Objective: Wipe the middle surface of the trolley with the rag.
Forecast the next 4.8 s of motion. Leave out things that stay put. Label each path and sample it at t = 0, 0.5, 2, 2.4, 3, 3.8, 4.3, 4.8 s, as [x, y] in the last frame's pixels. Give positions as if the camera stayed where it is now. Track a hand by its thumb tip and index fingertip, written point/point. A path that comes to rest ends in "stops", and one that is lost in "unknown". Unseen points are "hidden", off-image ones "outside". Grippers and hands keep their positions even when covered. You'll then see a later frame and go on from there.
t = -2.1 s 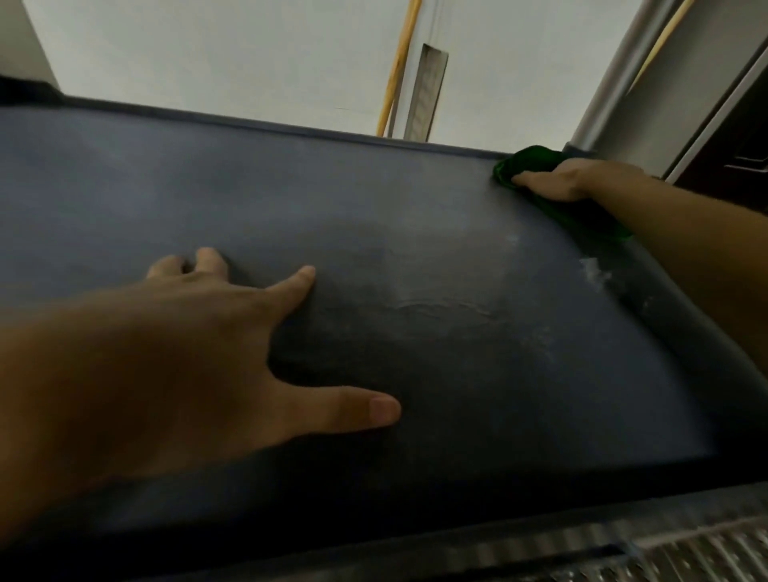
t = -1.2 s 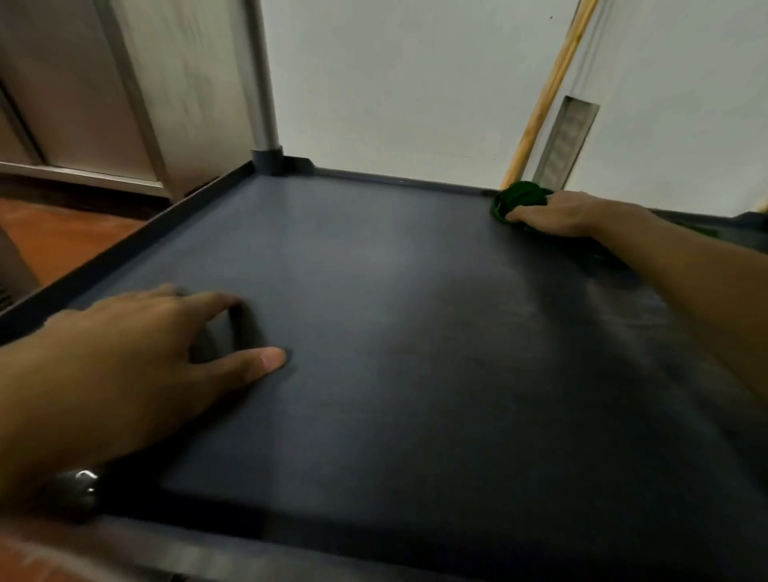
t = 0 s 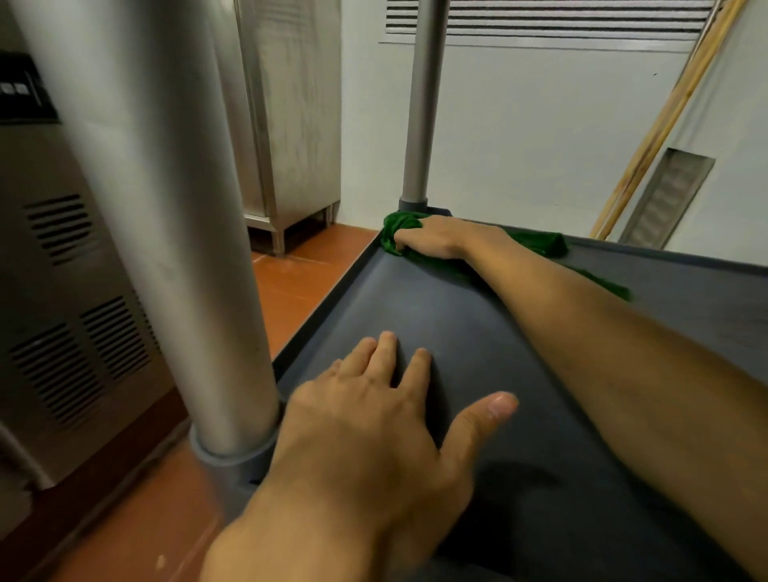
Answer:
green rag: [450, 240] [459, 256] outside outside outside outside outside outside
left hand: [516, 395]/[445, 312] [492, 342]/[426, 271] [457, 319]/[424, 337] unknown
right hand: [396, 243]/[403, 249] [379, 268]/[378, 283] outside outside outside outside outside outside

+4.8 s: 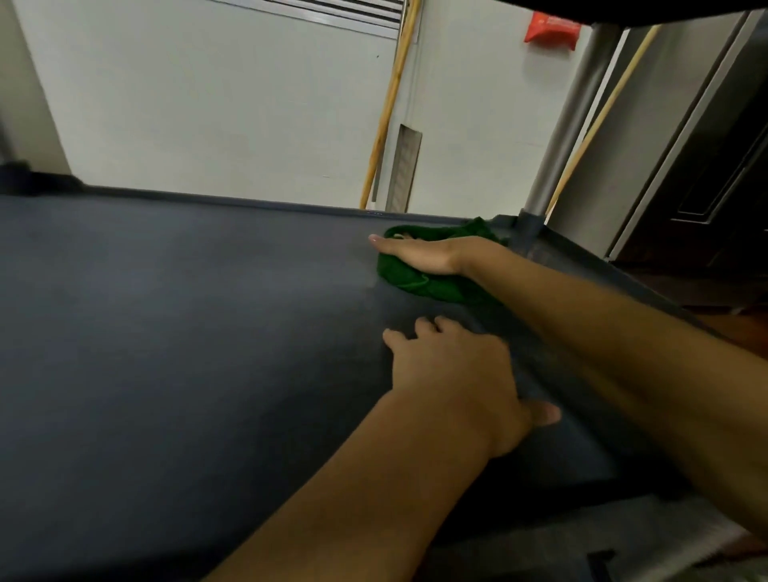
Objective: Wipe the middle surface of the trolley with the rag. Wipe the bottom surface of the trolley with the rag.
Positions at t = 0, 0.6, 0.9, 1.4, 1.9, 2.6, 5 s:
green rag: [434, 262] [304, 278] [298, 282] [290, 288] [492, 284] [578, 337] hidden
left hand: [555, 408]/[499, 340] [234, 409]/[195, 383] [215, 402]/[55, 348] [257, 356]/[174, 347] [234, 355]/[178, 314] [250, 357]/[192, 352] unknown
right hand: [372, 234]/[394, 234] [156, 264]/[188, 252] unknown

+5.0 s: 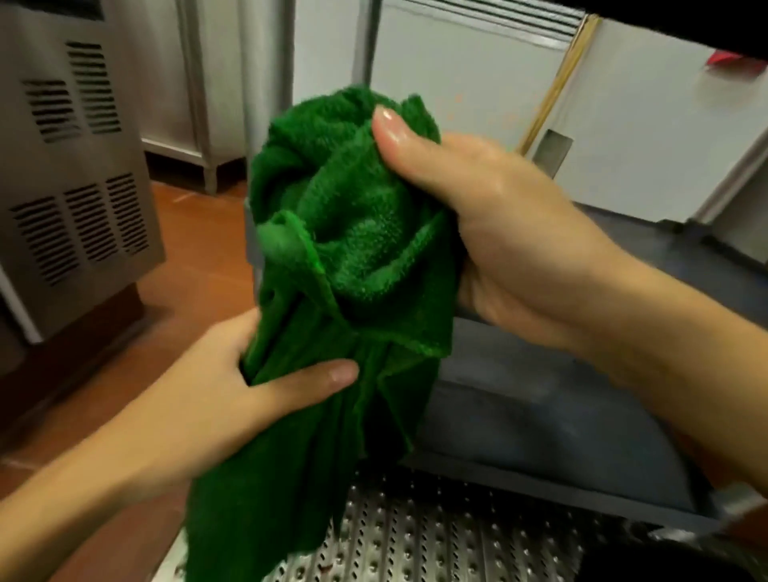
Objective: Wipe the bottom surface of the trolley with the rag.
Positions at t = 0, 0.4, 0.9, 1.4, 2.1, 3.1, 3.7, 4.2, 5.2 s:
green rag: hidden [375, 395] [403, 395] [454, 396] [467, 406] [484, 394] [485, 394] [462, 405] [502, 376]

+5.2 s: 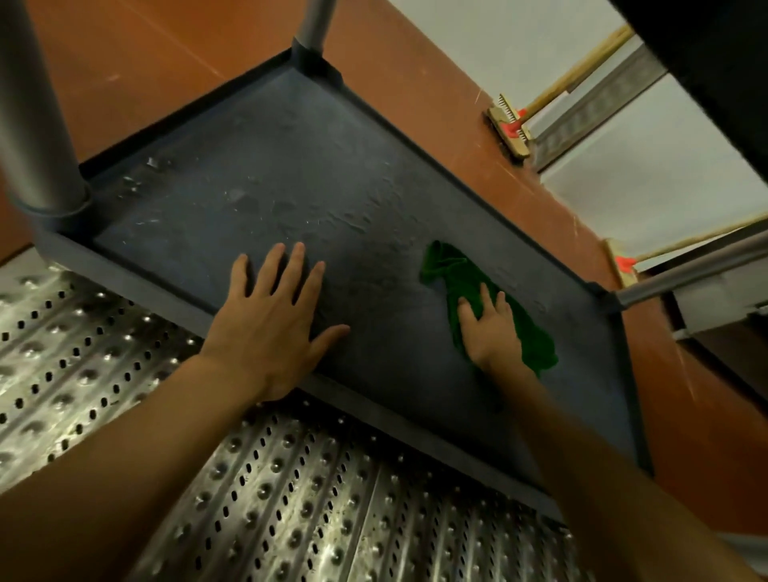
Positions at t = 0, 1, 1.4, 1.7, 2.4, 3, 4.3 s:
green rag: [486, 306] [608, 421] [606, 409] [574, 366] [468, 253] [337, 161] [275, 268]
left hand: [346, 322]/[321, 253] [395, 308]/[381, 274] [411, 333]/[394, 278] [410, 335]/[391, 279] [411, 322]/[386, 267] [268, 214]/[262, 178] [214, 206]/[182, 148]
right hand: [462, 298]/[483, 283] [596, 442]/[622, 438] [593, 398]/[613, 409] [552, 344]/[569, 352] [436, 229]/[457, 225] [281, 140]/[303, 127] [297, 306]/[270, 298]

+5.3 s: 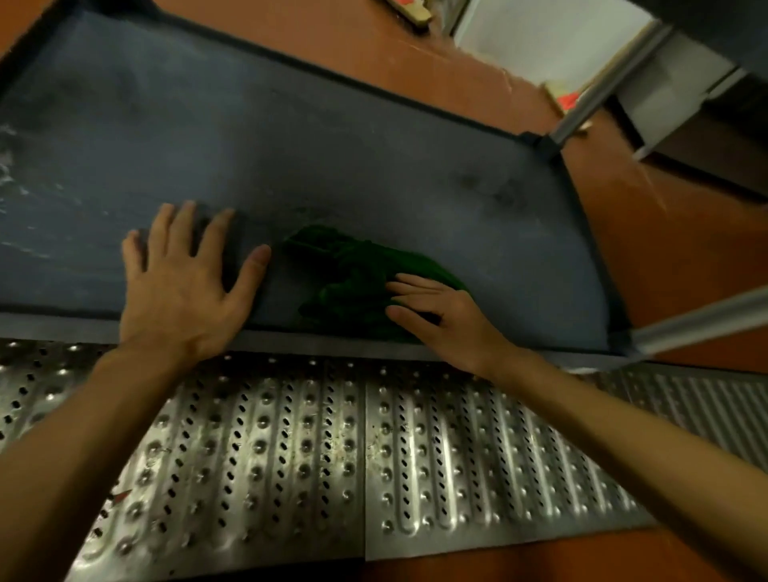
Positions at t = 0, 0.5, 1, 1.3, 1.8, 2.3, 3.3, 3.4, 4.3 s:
green rag: [370, 282] [515, 277] [568, 272] [556, 242] [466, 180] [308, 161] [352, 265] [358, 264] [283, 182]
left hand: [259, 250]/[226, 215] [248, 264]/[219, 223] [265, 273]/[236, 219] [274, 275]/[253, 233] [278, 271]/[254, 228] [276, 269]/[250, 233] [237, 246]/[189, 207] [237, 244]/[191, 206] [149, 240]/[60, 180]
right hand: [393, 312]/[382, 301] [521, 300]/[518, 277] [540, 268]/[569, 261] [520, 229]/[550, 229] [415, 168]/[435, 163] [241, 179]/[255, 152] [393, 292]/[401, 298] [405, 291]/[418, 278] [242, 192]/[269, 148]

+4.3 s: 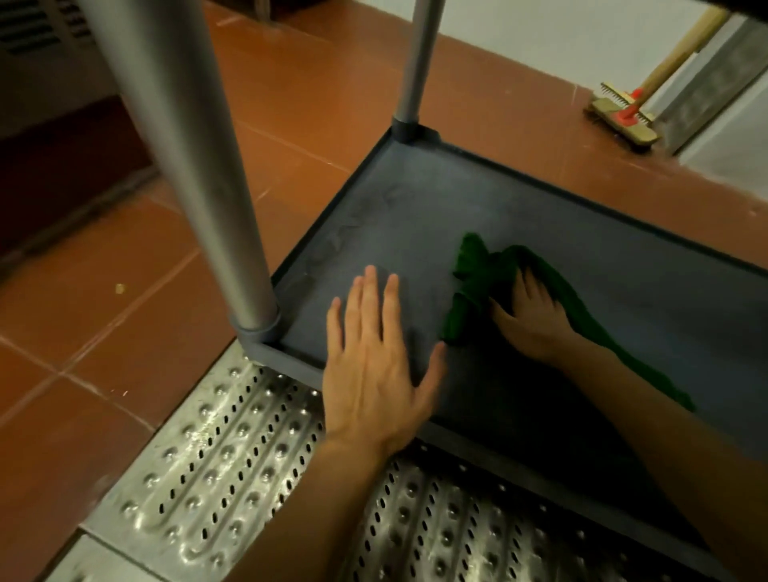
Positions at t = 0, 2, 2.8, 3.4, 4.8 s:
green rag: [522, 294] [453, 307] [601, 416] outside [558, 311]
left hand: [437, 341]/[388, 277] [409, 332]/[367, 274] [471, 357]/[436, 298] [562, 383]/[523, 324] [614, 357]/[574, 296]
right hand: [484, 297]/[512, 260] [379, 377]/[362, 331] [701, 501]/[642, 465] outside [517, 327]/[526, 292]

